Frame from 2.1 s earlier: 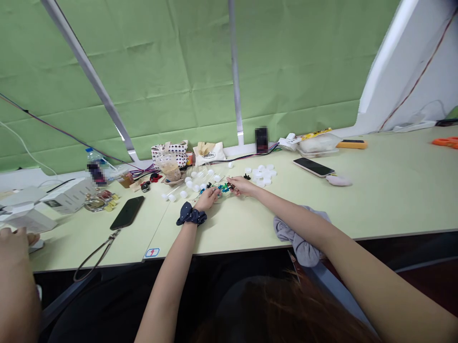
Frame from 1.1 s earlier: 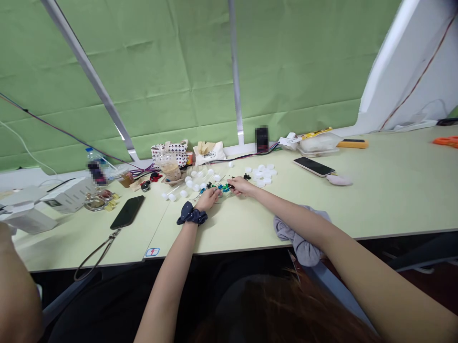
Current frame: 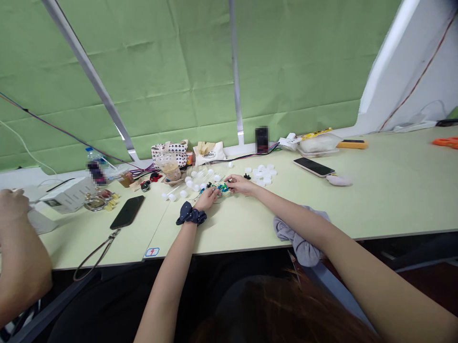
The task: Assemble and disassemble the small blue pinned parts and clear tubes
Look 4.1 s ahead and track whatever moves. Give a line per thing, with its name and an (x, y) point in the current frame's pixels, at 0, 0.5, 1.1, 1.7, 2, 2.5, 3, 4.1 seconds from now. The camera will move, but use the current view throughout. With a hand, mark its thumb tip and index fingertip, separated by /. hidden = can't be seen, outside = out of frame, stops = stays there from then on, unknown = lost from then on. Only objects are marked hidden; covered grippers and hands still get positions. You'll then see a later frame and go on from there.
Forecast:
thin stick strung with blue-green clips: (223, 188) (223, 187) (223, 186) (223, 189) (223, 189) (222, 187) (210, 184) (209, 187)
left hand: (221, 189)/(221, 196) (221, 189)/(221, 196) (220, 187)/(220, 194) (220, 188)/(219, 196) (221, 189)/(220, 196) (219, 188)/(220, 195) (203, 186)/(206, 184) (204, 188)/(205, 186)
right hand: (224, 183)/(226, 183) (225, 182)/(226, 183) (225, 184)/(226, 182) (240, 185)/(234, 183) (229, 179)/(234, 185) (229, 182)/(231, 185) (237, 180)/(236, 176) (235, 176)/(231, 176)

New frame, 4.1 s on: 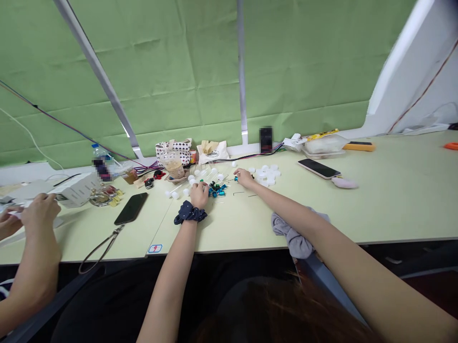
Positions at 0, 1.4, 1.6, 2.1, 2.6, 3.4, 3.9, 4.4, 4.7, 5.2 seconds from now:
left hand: (207, 187)/(208, 185) (205, 188)/(206, 182) (208, 190)/(211, 182) (198, 182)/(198, 180) (200, 180)/(201, 179) (218, 186)/(214, 189) (216, 183)/(215, 189) stops
right hand: (238, 175)/(234, 175) (214, 186)/(216, 179) (221, 180)/(222, 179) (227, 191)/(225, 187) (220, 176)/(219, 175) (217, 183)/(220, 183) stops

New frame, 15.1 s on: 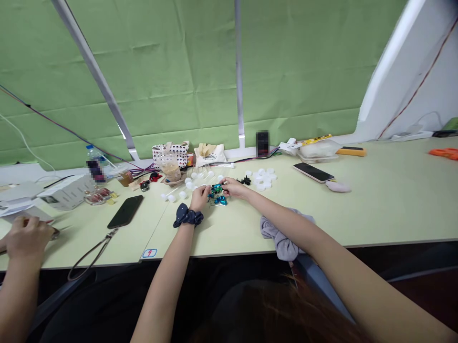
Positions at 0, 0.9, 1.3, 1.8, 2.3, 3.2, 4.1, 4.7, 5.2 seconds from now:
right hand: (218, 185)/(220, 184) (219, 185)/(220, 183) (219, 182)/(222, 186) (218, 182)/(221, 184) (219, 181)/(220, 184) (218, 187)/(215, 192) (225, 189)/(221, 188) (226, 189)/(224, 189) (225, 190)/(225, 192)

